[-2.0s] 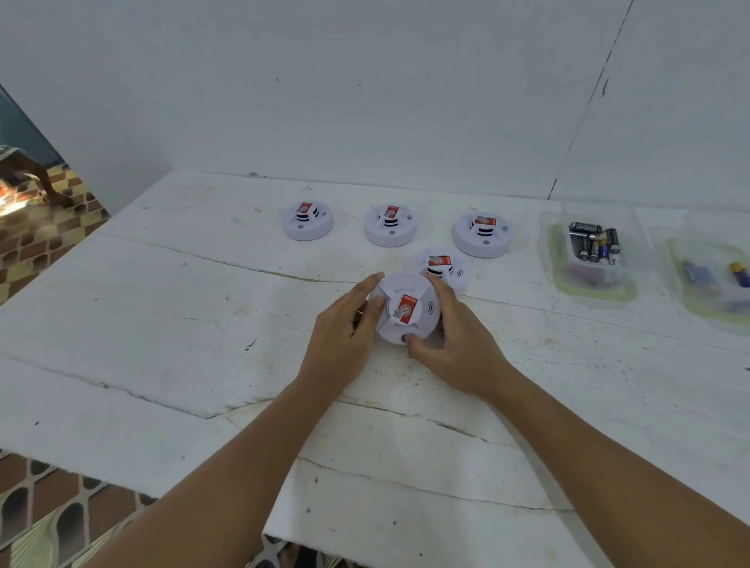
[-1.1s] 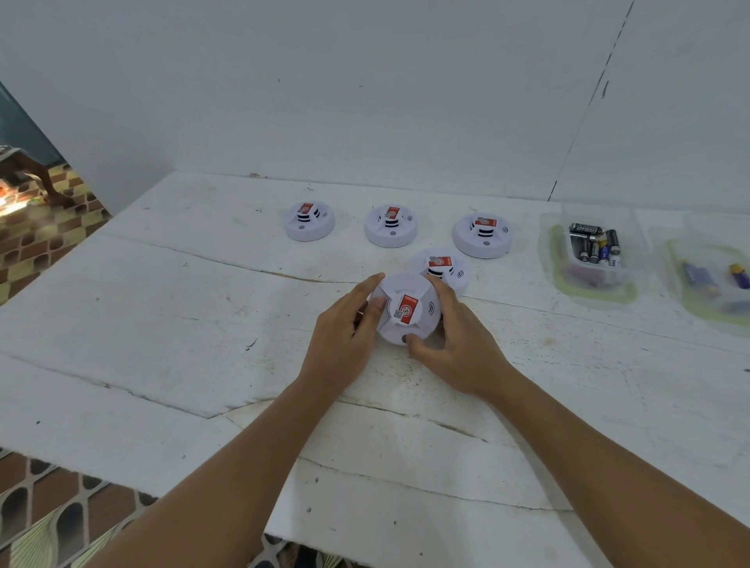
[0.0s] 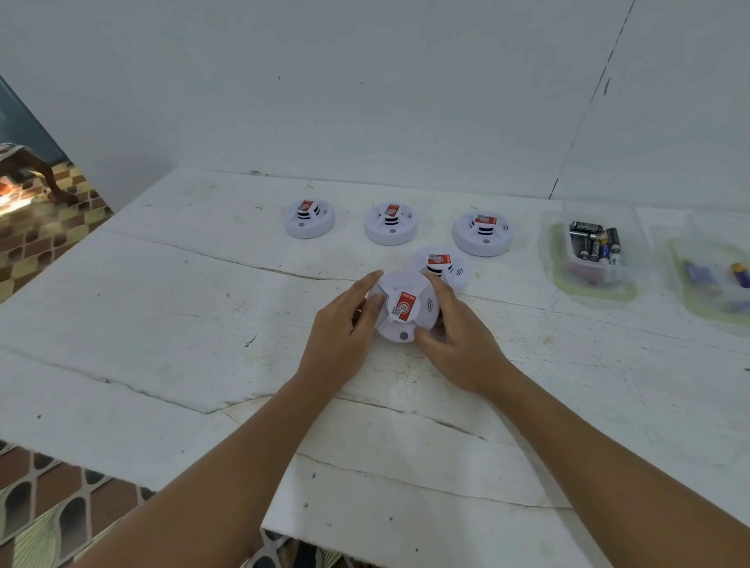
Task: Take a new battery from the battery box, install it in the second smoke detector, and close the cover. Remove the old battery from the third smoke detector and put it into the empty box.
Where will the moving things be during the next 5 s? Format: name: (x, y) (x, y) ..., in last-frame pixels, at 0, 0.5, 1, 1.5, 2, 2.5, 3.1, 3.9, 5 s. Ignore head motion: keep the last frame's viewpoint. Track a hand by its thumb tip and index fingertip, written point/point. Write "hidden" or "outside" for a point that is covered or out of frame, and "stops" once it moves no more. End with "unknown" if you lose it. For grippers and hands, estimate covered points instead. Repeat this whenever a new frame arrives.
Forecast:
white round smoke detector: (404, 306) (405, 305) (405, 306) (405, 306) (404, 306) (404, 306) (342, 278) (335, 258) (335, 258)
white round smoke detector: (308, 217) (308, 217) (308, 217) (308, 217) (308, 217) (308, 217) (308, 217) (308, 217) (329, 167)
left hand: (372, 295)/(377, 272) (372, 294)/(378, 272) (372, 294)/(378, 273) (372, 294)/(377, 273) (373, 294)/(378, 273) (373, 295)/(375, 273) (316, 260)/(323, 259) (314, 243)/(311, 250) (341, 153)/(347, 145)
right hand: (410, 329)/(416, 274) (410, 329)/(414, 275) (409, 330)/(418, 273) (407, 329)/(416, 273) (405, 329)/(417, 273) (407, 330)/(412, 279) (346, 299)/(364, 261) (339, 261)/(349, 260) (366, 195)/(373, 180)

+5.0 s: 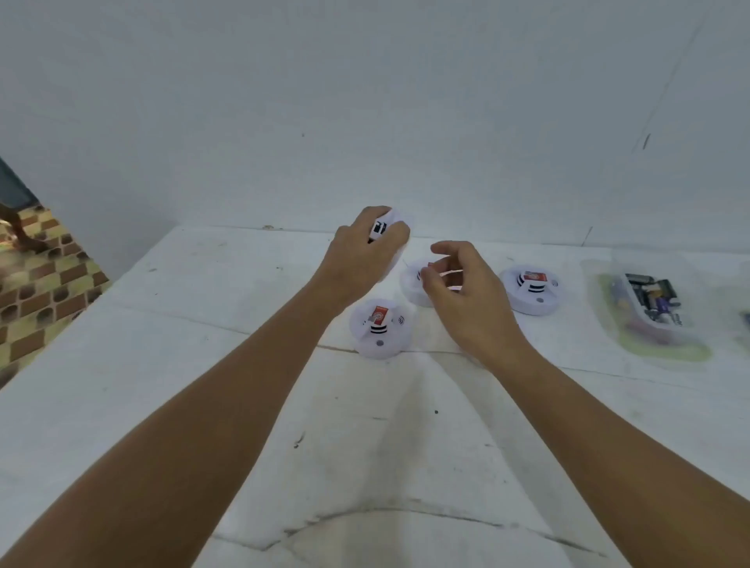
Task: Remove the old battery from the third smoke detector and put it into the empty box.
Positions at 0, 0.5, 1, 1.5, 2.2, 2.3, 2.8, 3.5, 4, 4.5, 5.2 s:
white round smoke detector: (386, 238) (575, 321) (636, 347) (650, 358) (633, 325) (623, 325) (632, 334) (642, 342) (653, 352) (647, 346) (638, 336)
white plastic cover plate: hidden (567, 313) (616, 341) (633, 351) (682, 398) (660, 416) (647, 433) stops
black AA battery: hidden hidden hidden hidden (645, 341) (635, 340) (646, 350) (654, 361) (664, 372) (665, 359) (699, 383)
black AA battery: hidden hidden hidden hidden (637, 335) (627, 333) (637, 343) (647, 351) (656, 365) (651, 353) (644, 342)
left hand: (402, 224)/(402, 213) (564, 287)/(577, 291) (630, 287)/(659, 316) (640, 303)/(669, 328) (642, 280)/(648, 302) (633, 280)/(632, 300) (633, 291)/(648, 315) (648, 296)/(663, 318) (657, 305)/(678, 328) (643, 299)/(666, 326) (638, 290)/(652, 315)
right hand: (429, 267)/(433, 249) (607, 326)/(613, 284) (645, 364)/(651, 311) (647, 387)/(676, 330) (706, 423)/(703, 377) (686, 448)/(667, 396) (677, 365)/(677, 358) (653, 352)/(663, 345) (669, 356)/(681, 351) (684, 347)/(684, 335) (661, 359)/(662, 335)

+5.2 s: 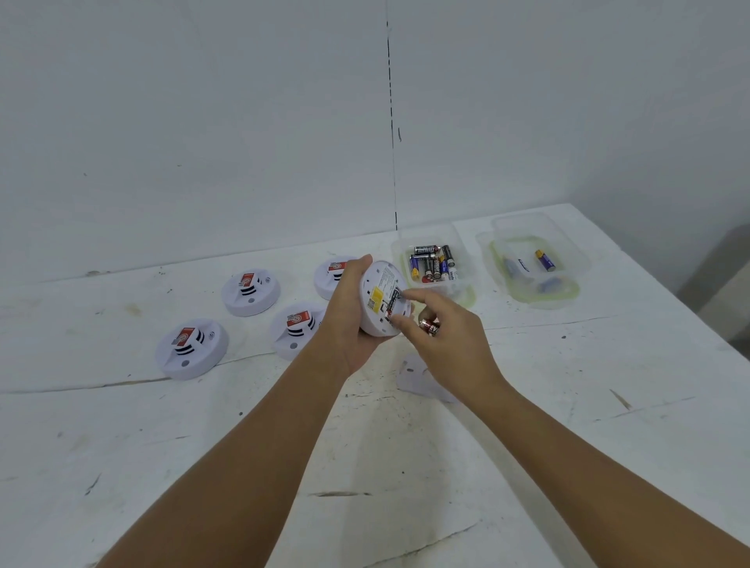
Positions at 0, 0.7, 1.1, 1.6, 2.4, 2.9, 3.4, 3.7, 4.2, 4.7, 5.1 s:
white round smoke detector: (384, 299) (383, 304) (376, 305) (380, 300) (459, 254) (461, 254) (434, 257) (413, 258) (383, 264) stops
black AA battery: (429, 326) (415, 333) (413, 332) (471, 291) (552, 234) (538, 238) (544, 266) hidden hidden hidden hidden
black AA battery: (393, 302) (394, 312) (387, 314) (392, 306) (536, 241) (520, 265) (520, 265) hidden hidden hidden hidden
left hand: (373, 261)/(396, 279) (380, 265)/(397, 283) (374, 267)/(391, 285) (375, 262)/(394, 276) (460, 213)/(465, 228) (462, 214)/(468, 229) (429, 217)/(439, 231) (406, 220)/(421, 235) (374, 224)/(388, 240) (372, 232)/(386, 246) (377, 230)/(389, 244)
right hand: (397, 314)/(402, 293) (389, 316)/(390, 295) (393, 321)/(388, 308) (390, 306)/(392, 301) (535, 238)/(535, 229) (529, 247)/(534, 244) (541, 241)/(535, 252) (515, 215)/(509, 225) (431, 266)/(423, 266) (441, 252)/(420, 258) (434, 252)/(418, 259)

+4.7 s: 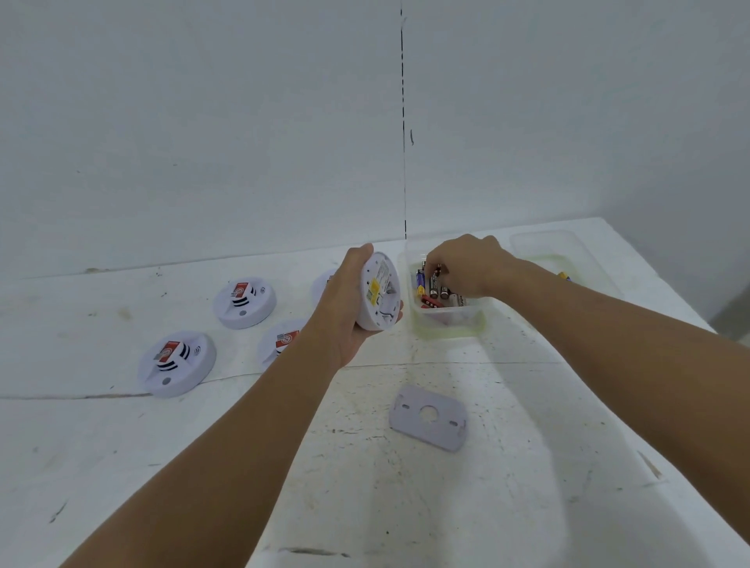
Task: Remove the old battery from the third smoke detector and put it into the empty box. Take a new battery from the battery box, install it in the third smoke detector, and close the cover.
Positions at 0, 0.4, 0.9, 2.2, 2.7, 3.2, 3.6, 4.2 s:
white round smoke detector: (379, 290) (385, 290) (379, 284) (380, 290) (375, 292) (370, 295) (350, 315) (336, 353)
blue and yellow AA battery: (421, 283) (421, 283) (421, 283) (420, 286) (419, 286) (427, 247) (379, 298) (364, 353)
left hand: (371, 250)/(387, 265) (377, 248)/(391, 262) (375, 244)/(388, 257) (374, 252)/(387, 264) (369, 253)/(382, 265) (361, 254)/(373, 268) (331, 275)/(364, 286) (318, 312)/(353, 314)
right hand: (450, 271)/(427, 275) (443, 271)/(425, 276) (467, 244)/(445, 252) (413, 293)/(419, 276) (413, 279)/(421, 267) (426, 238)/(421, 233) (379, 299)/(379, 286) (354, 358)/(373, 337)

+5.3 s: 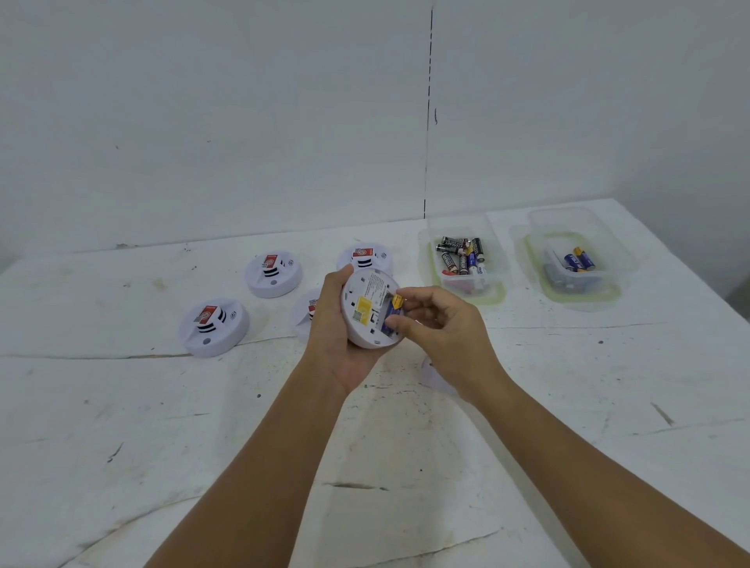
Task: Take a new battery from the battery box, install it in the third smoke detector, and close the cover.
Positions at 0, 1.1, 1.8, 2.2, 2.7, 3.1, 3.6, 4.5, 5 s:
white round smoke detector: (373, 308) (386, 290) (405, 260) (405, 258) (399, 264) (398, 267) (381, 276) (352, 308) (355, 306)
blue and yellow AA battery: (394, 314) (401, 299) (414, 272) (413, 269) (407, 273) (405, 277) (393, 282) (374, 304) (376, 304)
blue and yellow AA battery: hidden hidden hidden hidden hidden (461, 248) (450, 214) (364, 315) (367, 316)
left hand: (358, 269)/(393, 276) (379, 249)/(399, 257) (405, 216)/(409, 235) (404, 214)/(403, 232) (394, 224)/(402, 238) (391, 226)/(399, 241) (362, 240)/(387, 247) (326, 274)/(359, 278) (333, 270)/(368, 274)
right hand: (390, 323)/(397, 294) (413, 308)/(406, 283) (469, 239)/(457, 239) (483, 253)/(488, 250) (470, 255)/(470, 245) (471, 250)/(462, 241) (443, 216)/(452, 210) (370, 333)/(371, 315) (367, 336)/(371, 304)

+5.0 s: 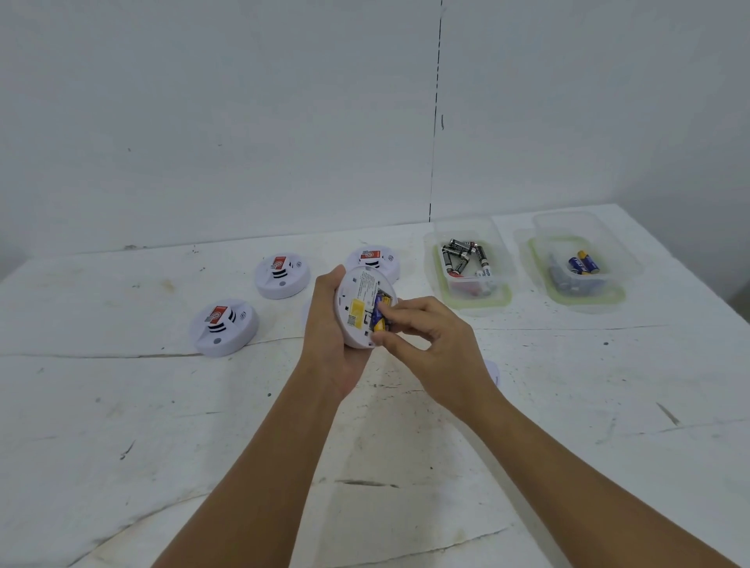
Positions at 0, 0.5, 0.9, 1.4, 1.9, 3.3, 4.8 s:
white round smoke detector: (366, 307) (370, 304) (372, 300) (376, 298) (380, 296) (381, 308) (396, 324)
white plastic cover plate: (490, 374) (490, 374) (490, 374) (490, 374) (490, 374) (490, 374) (449, 322)
blue and yellow AA battery: (386, 305) (388, 302) (392, 296) (396, 296) (399, 295) (400, 309) (410, 342)
blue and yellow AA battery: (377, 316) (383, 315) (385, 309) (388, 306) (392, 304) (391, 312) (403, 337)
left hand: (345, 271)/(378, 276) (354, 266)/(384, 269) (355, 263)/(387, 267) (362, 261)/(391, 264) (363, 258)/(392, 266) (369, 273)/(393, 274) (384, 283)/(417, 291)
right hand: (378, 335)/(381, 305) (382, 332)/(386, 303) (385, 327)/(386, 299) (391, 328)/(396, 305) (395, 323)/(396, 298) (382, 334)/(413, 297) (423, 340)/(427, 277)

